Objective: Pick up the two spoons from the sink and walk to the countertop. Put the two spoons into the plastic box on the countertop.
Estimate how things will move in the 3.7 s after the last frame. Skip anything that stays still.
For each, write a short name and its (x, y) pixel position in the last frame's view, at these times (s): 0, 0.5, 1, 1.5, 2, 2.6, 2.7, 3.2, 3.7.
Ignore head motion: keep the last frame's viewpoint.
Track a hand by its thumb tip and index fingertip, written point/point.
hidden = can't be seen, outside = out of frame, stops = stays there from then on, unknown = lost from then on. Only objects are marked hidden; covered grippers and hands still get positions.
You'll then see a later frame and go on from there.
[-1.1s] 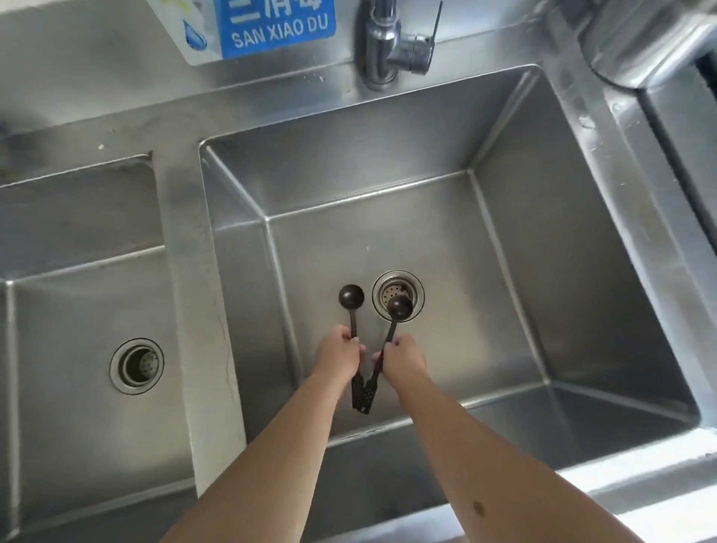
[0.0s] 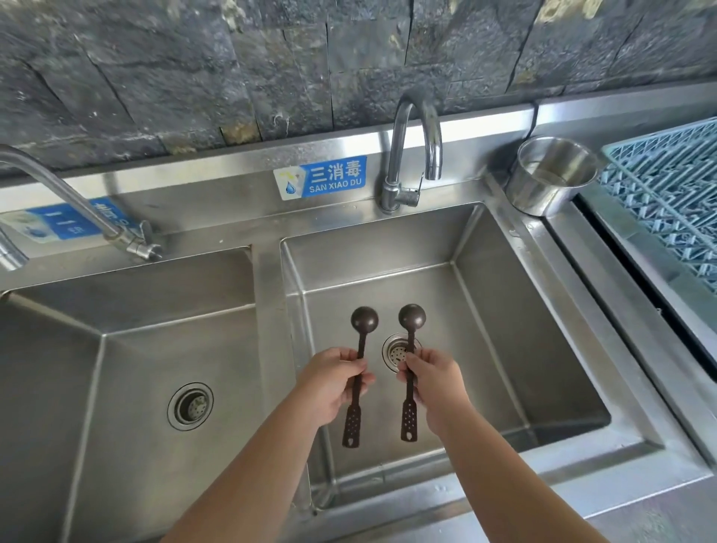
dark brown long-handled spoon: (358, 375) (339, 404) (320, 524) outside hidden hidden hidden hidden hidden
dark brown long-handled spoon: (410, 372) (395, 408) outside outside hidden hidden hidden hidden hidden
left hand: (364, 364)/(364, 363) (345, 397)/(348, 388) (335, 509)/(340, 511) outside unknown
right hand: (408, 358)/(404, 362) (395, 395)/(389, 392) (388, 542)/(387, 542) outside unknown

